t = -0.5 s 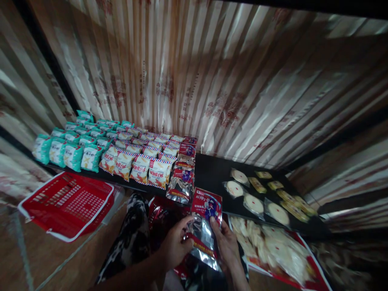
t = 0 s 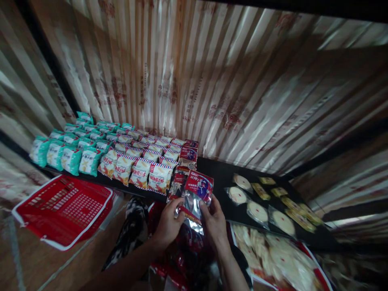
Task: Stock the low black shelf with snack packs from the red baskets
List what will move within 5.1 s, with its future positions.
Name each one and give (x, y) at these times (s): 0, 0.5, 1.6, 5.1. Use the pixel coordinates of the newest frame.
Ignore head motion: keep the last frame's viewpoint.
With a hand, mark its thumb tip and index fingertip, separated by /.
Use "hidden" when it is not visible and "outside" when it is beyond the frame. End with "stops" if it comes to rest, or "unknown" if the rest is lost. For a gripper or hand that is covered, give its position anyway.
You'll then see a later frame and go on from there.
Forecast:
red and silver foil snack pack: (196, 199) (186, 183) (183, 183) (185, 188)
left hand: (180, 215)/(184, 200) (176, 196)/(179, 188) (175, 200)/(177, 189) unknown
right hand: (201, 202)/(206, 193) (191, 180)/(198, 173) (188, 185)/(193, 178) (191, 255)/(190, 233)

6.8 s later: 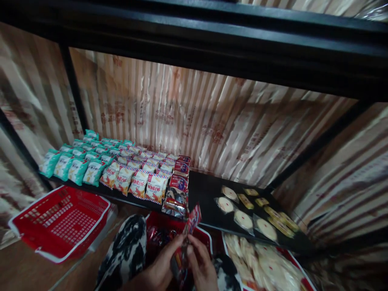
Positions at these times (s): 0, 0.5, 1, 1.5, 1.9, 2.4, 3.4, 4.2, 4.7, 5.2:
red and silver foil snack pack: (186, 241) (194, 213) (197, 191) (187, 166) (184, 162) (189, 159) (199, 163) (184, 160) stops
right hand: (191, 249)/(189, 239) (196, 228)/(193, 227) (203, 197)/(201, 200) (190, 170)/(189, 173) (186, 167)/(185, 170) (191, 163)/(191, 165) (201, 167)/(201, 169) (187, 162)/(190, 160) (186, 162)/(188, 159) (189, 164)/(188, 163)

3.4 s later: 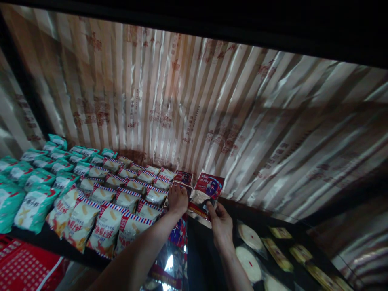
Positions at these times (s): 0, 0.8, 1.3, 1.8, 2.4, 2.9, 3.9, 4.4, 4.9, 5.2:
red and silver foil snack pack: (205, 197) (182, 185) stops
left hand: (183, 189)/(180, 187) (184, 206)/(182, 193) (183, 206)/(181, 195) (184, 204)/(186, 196) (187, 201)/(187, 193) (186, 204)/(185, 192) outside unknown
right hand: (209, 202)/(207, 203) (187, 186)/(190, 181) (185, 185)/(187, 179) (188, 187)/(187, 183) unknown

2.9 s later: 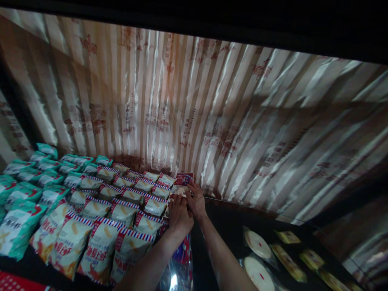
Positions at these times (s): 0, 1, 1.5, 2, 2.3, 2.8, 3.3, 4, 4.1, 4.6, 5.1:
red and silver foil snack pack: hidden hidden hidden outside outside outside hidden outside outside (198, 259) (182, 200)
left hand: (187, 212)/(185, 198) outside unknown
right hand: (188, 190)/(186, 186) outside outside outside outside outside unknown

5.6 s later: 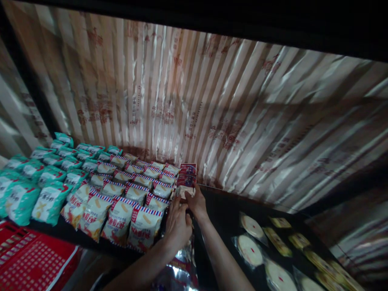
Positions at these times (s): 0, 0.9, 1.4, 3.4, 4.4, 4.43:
red and silver foil snack pack: (186, 181) (189, 175) (189, 174) (186, 169) stops
left hand: (185, 216)/(190, 205) (189, 183)/(192, 182) (192, 184)/(190, 182) (189, 185)/(184, 178) (192, 186)/(186, 178) (193, 185)/(186, 178)
right hand: (188, 192)/(193, 181) (189, 193)/(188, 182) (193, 195)/(194, 184) (183, 172)/(183, 170) (192, 168)/(190, 165) (194, 168)/(191, 165)

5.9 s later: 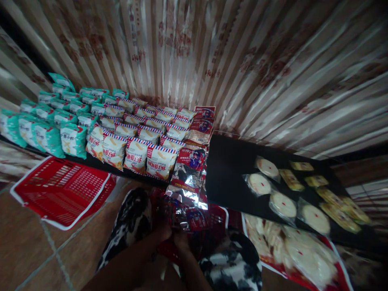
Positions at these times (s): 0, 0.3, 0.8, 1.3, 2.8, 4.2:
red and silver foil snack pack: hidden hidden (182, 228) (187, 265) (206, 157) (195, 150)

